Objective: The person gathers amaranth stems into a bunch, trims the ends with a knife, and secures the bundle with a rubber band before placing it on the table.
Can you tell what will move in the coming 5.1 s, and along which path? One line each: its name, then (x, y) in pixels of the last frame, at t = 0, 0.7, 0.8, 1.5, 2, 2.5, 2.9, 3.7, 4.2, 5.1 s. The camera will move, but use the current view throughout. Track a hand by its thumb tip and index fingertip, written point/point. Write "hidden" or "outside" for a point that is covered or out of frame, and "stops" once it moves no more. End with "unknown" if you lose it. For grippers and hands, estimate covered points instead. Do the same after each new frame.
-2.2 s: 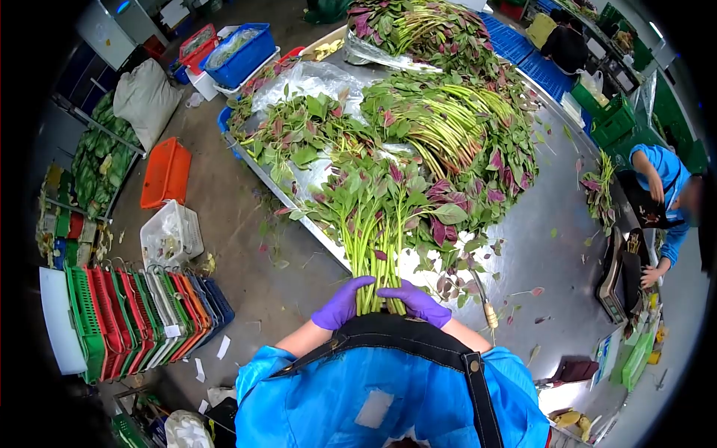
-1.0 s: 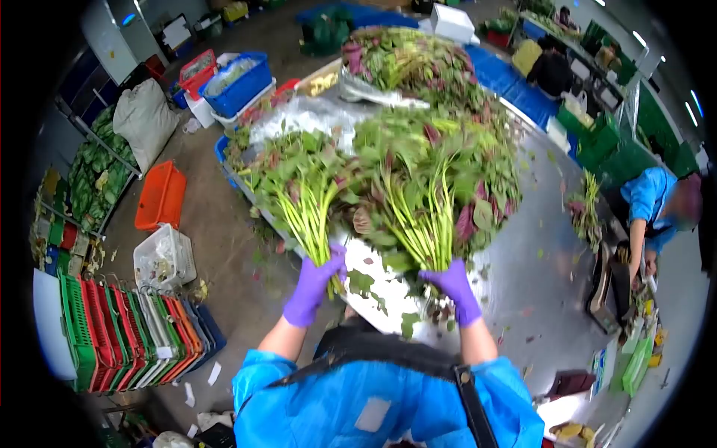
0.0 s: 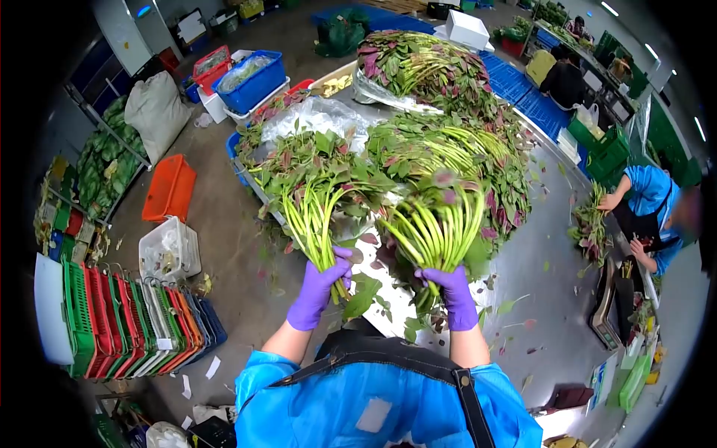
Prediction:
bunch of amaranth stems: (437, 230) (384, 261) (381, 259) (434, 249) (442, 223) (381, 260) (380, 263) (377, 260) stops
left hand: (347, 264)/(347, 254) (374, 302)/(388, 302) (377, 304)/(388, 299) (317, 269)/(328, 273) (352, 250)/(361, 245) (377, 306)/(390, 297) (382, 316)/(407, 312) (381, 321)/(402, 309) (389, 321)/(401, 312) (391, 325)/(399, 313)
right hand: (420, 269)/(424, 257) (385, 320)/(379, 309) (383, 320)/(377, 308) (443, 314)/(438, 294) (424, 286)/(424, 271) (377, 318)/(382, 297) (400, 290)/(410, 267) (421, 305)/(420, 289) (399, 277)/(396, 267) (391, 260)/(399, 264)

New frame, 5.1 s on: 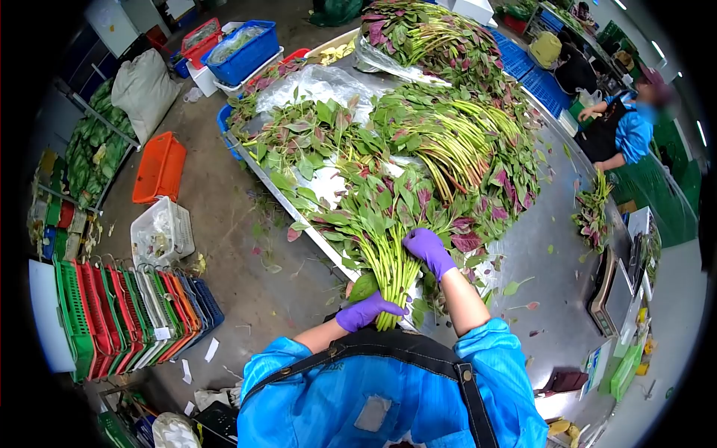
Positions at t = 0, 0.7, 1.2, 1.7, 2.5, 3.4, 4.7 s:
bunch of amaranth stems: (383, 241) (387, 242) (389, 239) (441, 216) (473, 215) (449, 218) (397, 246)
left hand: (403, 311)/(410, 297) (403, 312)/(408, 295) (406, 308)/(410, 292) (390, 285)/(418, 263) (388, 268)/(392, 271) (386, 287)/(397, 274) (402, 314)/(408, 301)
right hand: (400, 241)/(408, 244) (446, 294)/(446, 292) (453, 257)/(451, 258) (411, 245)/(414, 234) (413, 265)/(411, 249) (433, 250)/(444, 237) (423, 297)/(428, 296)

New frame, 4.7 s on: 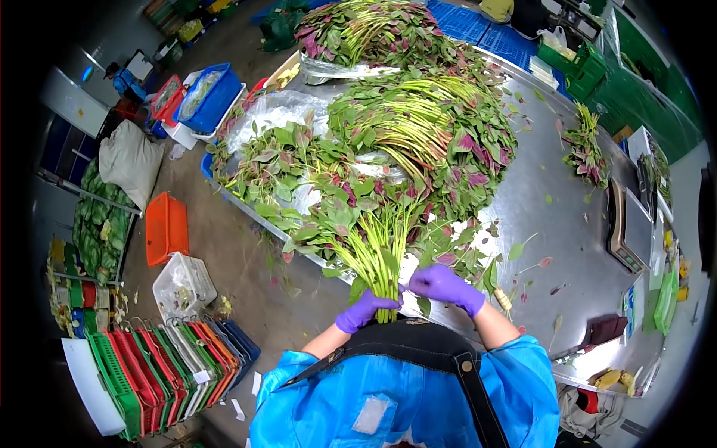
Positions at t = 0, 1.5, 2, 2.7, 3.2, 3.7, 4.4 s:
right hand: (412, 283)/(418, 281) (419, 290)/(422, 286) (405, 265)/(406, 249) (419, 234)/(427, 234) (416, 257)/(421, 245) (412, 288)/(407, 288) (417, 281)/(416, 277)

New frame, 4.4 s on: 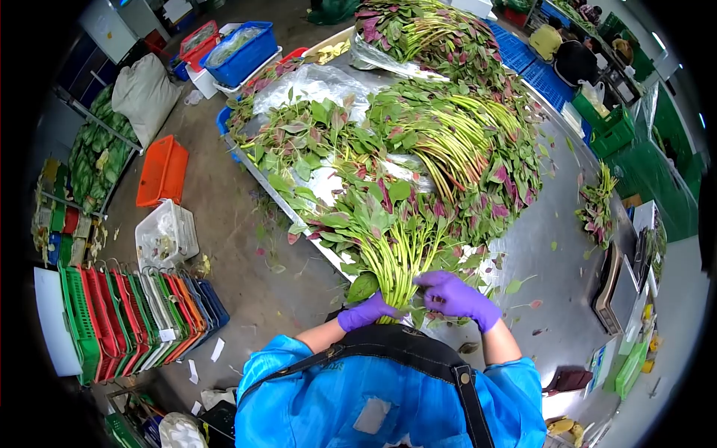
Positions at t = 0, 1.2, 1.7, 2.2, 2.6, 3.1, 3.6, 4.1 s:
right hand: (426, 297)/(427, 293) (414, 294)/(418, 291) (391, 254)/(394, 244) (388, 241)/(392, 236) (398, 249)/(399, 246) (399, 262)/(390, 239) (399, 279)/(402, 274) (400, 281)/(398, 262)

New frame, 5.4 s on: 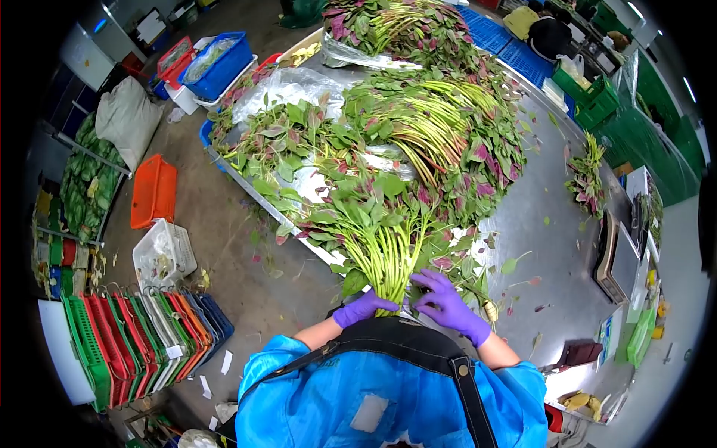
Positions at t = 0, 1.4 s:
bunch of amaranth stems: (379, 241) (553, 195)
left hand: (397, 308)/(404, 284) (500, 306)/(498, 292)
right hand: (419, 305)/(418, 299) (563, 242)/(573, 223)

